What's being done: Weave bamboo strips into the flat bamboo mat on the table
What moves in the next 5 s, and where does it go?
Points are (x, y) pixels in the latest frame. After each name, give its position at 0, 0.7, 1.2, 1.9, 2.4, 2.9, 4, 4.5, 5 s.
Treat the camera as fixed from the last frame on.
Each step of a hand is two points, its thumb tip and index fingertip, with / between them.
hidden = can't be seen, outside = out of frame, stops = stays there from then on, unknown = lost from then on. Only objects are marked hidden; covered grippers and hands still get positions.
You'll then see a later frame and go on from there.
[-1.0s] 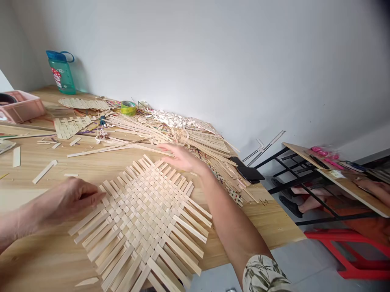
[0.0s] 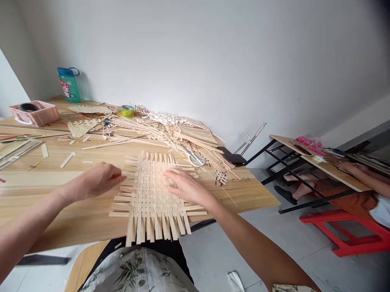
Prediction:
left hand: (125, 177)/(110, 186) (139, 159)/(139, 160) (138, 159)/(140, 161) (138, 159)/(138, 160) (140, 157)/(134, 159) (139, 159)/(133, 161) (138, 159)/(132, 162) (137, 159)/(133, 161) (133, 163)/(134, 162)
right hand: (168, 185)/(162, 177) (152, 174)/(159, 164) (152, 173)/(159, 164) (153, 170)/(161, 164) (155, 170)/(152, 163) (150, 166)/(146, 162) stops

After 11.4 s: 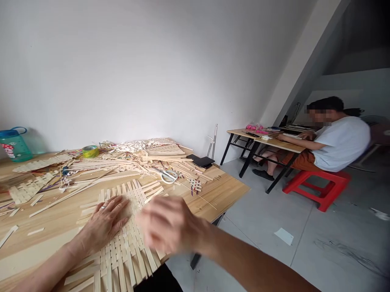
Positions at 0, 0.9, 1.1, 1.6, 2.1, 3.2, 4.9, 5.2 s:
flat bamboo strip: hidden hidden hidden (166, 147) (167, 143) (167, 157) (119, 183) (121, 188)

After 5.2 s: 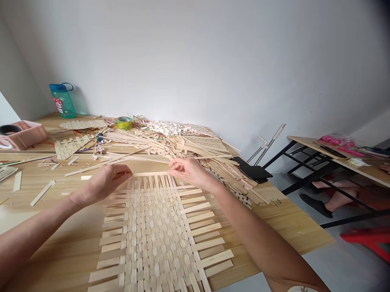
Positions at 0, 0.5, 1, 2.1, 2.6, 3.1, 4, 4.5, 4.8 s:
flat bamboo strip: (151, 174) (145, 179) (149, 182) (148, 159) (140, 166) (120, 180) (84, 171) (95, 173) (98, 174)
left hand: (131, 173)/(128, 181) (122, 178)/(108, 186) (131, 181)/(127, 188) (130, 175)/(126, 180) (117, 164)/(107, 174) (103, 171)/(93, 176) (128, 174)/(125, 180) (108, 172)/(101, 180) (115, 175)/(116, 178)
right hand: (169, 174)/(170, 171) (167, 184)/(167, 172) (168, 189)/(164, 173) (150, 181)/(146, 178) (146, 179)/(140, 175) (142, 181)/(142, 174) (137, 184)/(141, 177) (138, 184)/(139, 177) (138, 180)/(141, 179)

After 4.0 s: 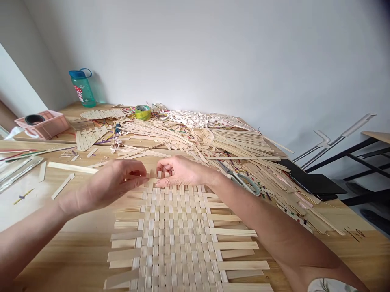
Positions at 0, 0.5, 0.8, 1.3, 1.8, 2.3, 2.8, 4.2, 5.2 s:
flat bamboo strip: (94, 171) (108, 171) (111, 173) (109, 176) (108, 176) (103, 178) (104, 179) (105, 184) (107, 187)
left hand: (144, 177)/(141, 182) (122, 170)/(115, 178) (129, 176)/(130, 178) (128, 175)/(131, 177) (127, 176)/(131, 177) (136, 178)/(144, 178) (143, 181)/(144, 181) (149, 181)/(139, 190) (151, 186)/(130, 187)
right hand: (154, 189)/(158, 179) (156, 190)/(157, 178) (155, 185)/(158, 182) (152, 178)/(152, 181) (152, 176)/(151, 178) (152, 176)/(151, 180) (154, 175)/(153, 181) (149, 179)/(152, 183) (150, 183)/(153, 186)

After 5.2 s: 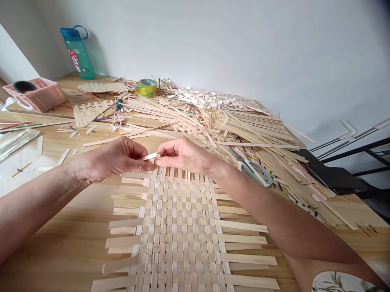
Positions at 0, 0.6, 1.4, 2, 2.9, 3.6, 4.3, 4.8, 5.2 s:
flat bamboo strip: (107, 165) (109, 165) (108, 158) (109, 159) (112, 160) (112, 158) (115, 159) (115, 160) (111, 163)
left hand: (156, 167)/(132, 167) (156, 169)/(132, 167) (145, 158)/(136, 169) (151, 169)/(148, 176) (147, 168)/(142, 174) (147, 169)/(144, 171) (148, 168)/(147, 167) (161, 156)/(152, 166) (160, 167)/(152, 169)
right hand: (154, 163)/(158, 167) (152, 166)/(156, 167) (155, 162)/(157, 164) (152, 161)/(152, 157) (157, 171)/(160, 160) (156, 164)/(157, 160) (162, 166)/(163, 167) stops

